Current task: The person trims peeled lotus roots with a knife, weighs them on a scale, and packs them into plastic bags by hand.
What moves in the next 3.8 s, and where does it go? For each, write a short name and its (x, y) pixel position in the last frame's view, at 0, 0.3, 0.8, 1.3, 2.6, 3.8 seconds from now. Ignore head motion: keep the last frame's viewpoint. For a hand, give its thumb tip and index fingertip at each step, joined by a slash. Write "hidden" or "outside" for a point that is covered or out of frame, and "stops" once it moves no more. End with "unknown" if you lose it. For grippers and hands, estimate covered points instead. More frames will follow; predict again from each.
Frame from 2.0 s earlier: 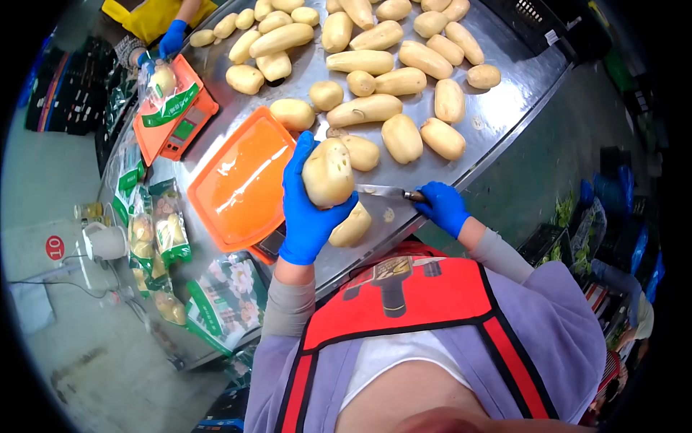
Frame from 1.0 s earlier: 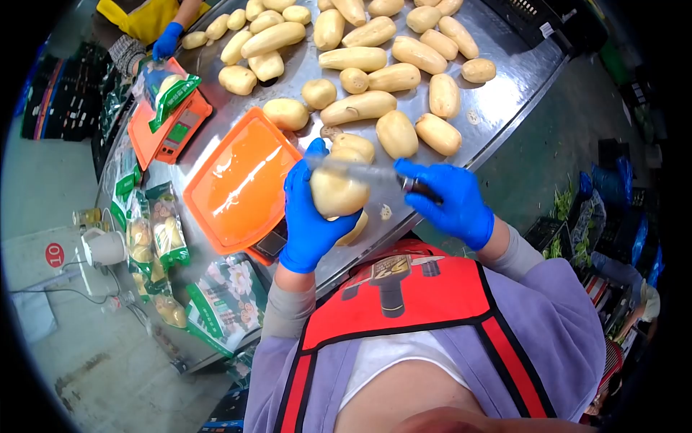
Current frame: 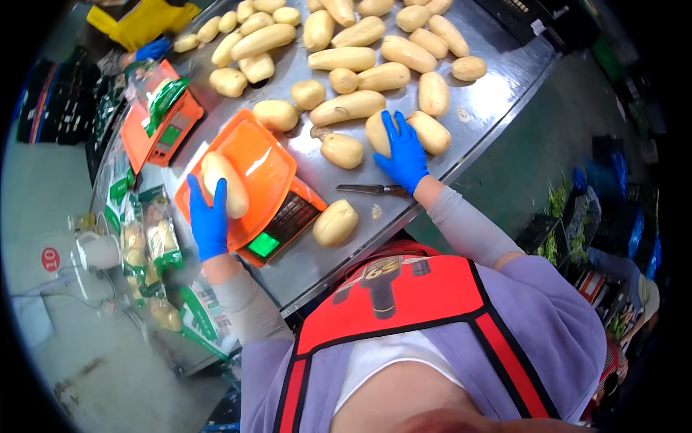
long pale lotus root: (225, 184) (224, 183) (224, 183) (224, 183) (233, 294) (250, 310)
thick oval lotus root: (382, 133) (377, 131) (232, 167) (237, 164) stops
green printed plastic bag: (210, 314) (210, 314) (201, 318) (206, 317) (194, 328) (194, 327)
left hand: (222, 185)/(193, 177) (193, 260)/(178, 258) (226, 311)/(214, 309) (240, 326)/(229, 323) (236, 308)/(234, 307) (227, 308)/(230, 312)
right hand: (378, 152)/(387, 115) (379, 143)/(392, 109) (236, 169)/(231, 126) (269, 122)/(263, 93) (231, 288)/(233, 288) (269, 313)/(247, 316)

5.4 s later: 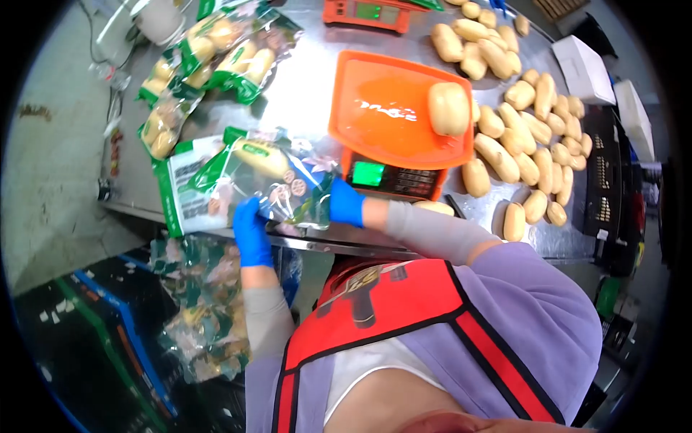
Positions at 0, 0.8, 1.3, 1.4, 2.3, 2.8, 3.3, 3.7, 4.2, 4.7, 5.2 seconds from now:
thick oval lotus root: (449, 109) (445, 138) (391, 186) (386, 188) (383, 205) (388, 199) (389, 216) (383, 212) (345, 211) (321, 203) (304, 208)
left hand: (253, 200)/(256, 195) (245, 207)/(215, 200) (396, 207)/(364, 167) (375, 200)/(356, 170) (344, 193)/(378, 184) (382, 206)/(364, 175) (364, 219)/(369, 189) (351, 220)/(363, 201) (276, 216)/(284, 218) (281, 200)/(285, 209) (271, 205)/(277, 211)
right hand: (316, 197)/(303, 194) (478, 138)/(449, 117) (429, 162)/(418, 160) (427, 170)/(420, 180) (410, 170)/(396, 173) (404, 207)/(395, 167) (425, 199)/(408, 187) (397, 232)/(378, 196) (347, 229)/(340, 196) (322, 223)/(313, 186) (311, 226)/(306, 197)

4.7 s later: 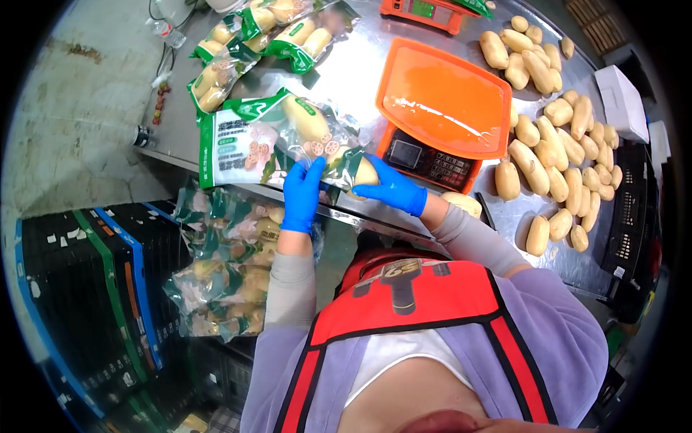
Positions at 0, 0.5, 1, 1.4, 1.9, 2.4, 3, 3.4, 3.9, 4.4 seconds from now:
long pale lotus root: (306, 119) (299, 118) (289, 122) (273, 138) (265, 143) (304, 121) (292, 121) (289, 120) (292, 110) (226, 84)
thick oval lotus root: (357, 171) (339, 175) (310, 157) (291, 167) (280, 171) (305, 152) (276, 144) (274, 143) (267, 120) (190, 99)
green printed plastic bag: (314, 139) (303, 138) (296, 140) (276, 157) (269, 161) (302, 142) (292, 138) (289, 137) (287, 132) (208, 112)
left hand: (320, 161)/(321, 171) (309, 163)/(314, 171) (315, 174)/(310, 187) (316, 189)/(322, 191) (313, 190)/(322, 195) (333, 189)/(338, 196) (328, 180)/(332, 187) (294, 160)/(308, 172) (273, 130)/(281, 130) (184, 126)/(193, 120)
right hand: (355, 189)/(352, 155) (343, 192)/(343, 166) (325, 185)/(320, 162) (313, 176)/(302, 152) (305, 176)/(291, 155) (329, 172)/(326, 144) (309, 160)/(300, 156) (346, 196)/(341, 177) (370, 185)/(360, 158) (416, 207)/(413, 189)

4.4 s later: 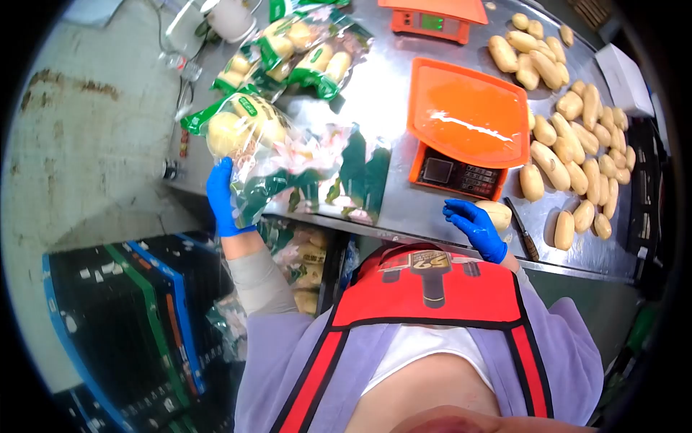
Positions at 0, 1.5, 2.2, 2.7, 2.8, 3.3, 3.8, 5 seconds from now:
long pale lotus root: (259, 117) (268, 292) hidden hidden hidden hidden hidden hidden
thick oval lotus root: (228, 134) (275, 303) hidden hidden hidden hidden hidden hidden
green printed plastic bag: (247, 146) (268, 301) (295, 259) (295, 259) (295, 259) hidden hidden hidden
large long lotus root: (592, 181) (592, 181) (592, 181) (592, 181) (592, 181) (592, 181) (591, 175) (547, 125)
green printed plastic bag: (297, 168) (297, 168) (274, 170) (283, 169) (287, 165) (304, 158) stops
left hand: (225, 161)/(233, 155) (257, 308)/(250, 290) (293, 201)/(277, 204) (318, 177)/(303, 178) (308, 178)/(295, 176) (355, 179)/(344, 171) (354, 172)/(341, 171) (349, 174)/(342, 172)

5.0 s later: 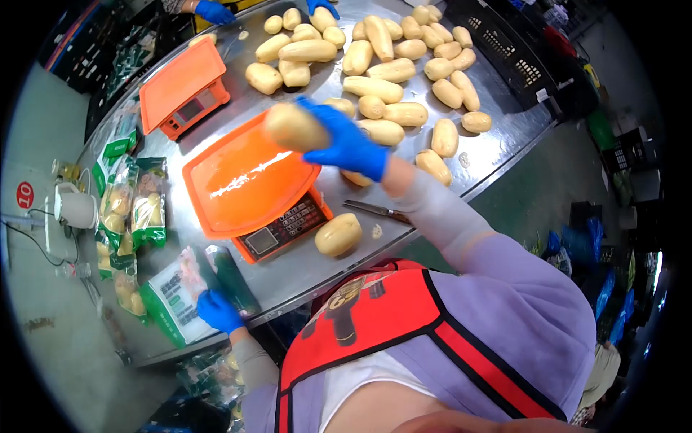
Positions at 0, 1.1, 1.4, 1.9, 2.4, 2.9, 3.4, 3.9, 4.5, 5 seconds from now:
large long lotus root: (297, 128) (249, 167) stops
small oval lotus root: (476, 121) (476, 121) (476, 121) (458, 118) (457, 122) (457, 122) (457, 122) (457, 122) (360, 110) (268, 134)
short round lotus root: (356, 175) (356, 175) (356, 175) (356, 175) (356, 175) (355, 170) (369, 171) stops
left hand: (212, 292)/(208, 292) (212, 292)/(207, 293) (214, 293)/(209, 292) (215, 293)/(207, 292) (216, 288)/(210, 292) (227, 288)/(210, 291) stops
right hand: (307, 155)/(302, 106) (429, 151)/(451, 132) (430, 119)/(449, 105) (457, 104)/(473, 101) (394, 161)/(400, 132) (358, 191)/(364, 152) (366, 189)/(375, 156) (454, 125)/(469, 124) (370, 115)/(372, 94) (309, 106)/(305, 99)

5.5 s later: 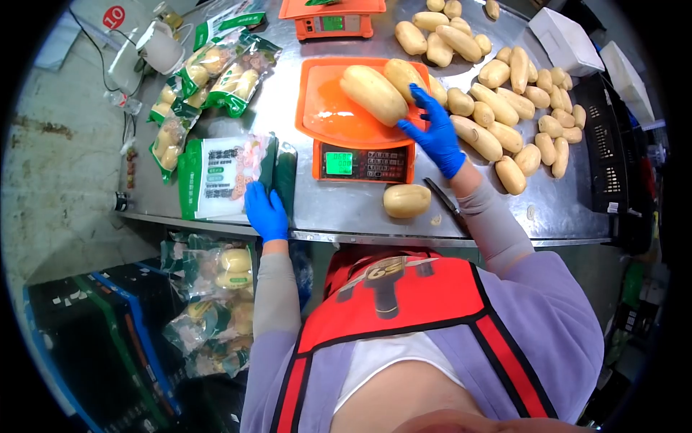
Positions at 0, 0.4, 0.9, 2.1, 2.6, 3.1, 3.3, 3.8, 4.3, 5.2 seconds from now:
large long lotus root: (374, 94) (368, 100) (280, 170) (254, 166) (246, 171) (242, 165) stops
small oval lotus root: (405, 80) (405, 80) (405, 80) (405, 80) (405, 80) (405, 80) (405, 80) (390, 99) (324, 163) (266, 187)
green printed plastic bag: (228, 176) (236, 172) (226, 175) (236, 160) (259, 179) (248, 175) (251, 176) (250, 179) stops
left hand: (272, 192)/(258, 183) (260, 192)/(259, 191) (256, 185)/(250, 183) (287, 188)/(286, 188) (242, 196)/(245, 194) (241, 189)/(246, 191) (236, 195)/(239, 196) (218, 201)/(200, 204) (332, 173)/(321, 153) (277, 202)/(287, 207)
right hand: (404, 122)/(413, 90) (385, 113)/(387, 97) (312, 161)/(290, 167) (274, 191)/(270, 180) (262, 177)/(251, 180) (275, 188)/(275, 187) (355, 139)/(354, 118) (419, 89)/(387, 98) (357, 165)/(340, 158) (291, 201)/(282, 189)

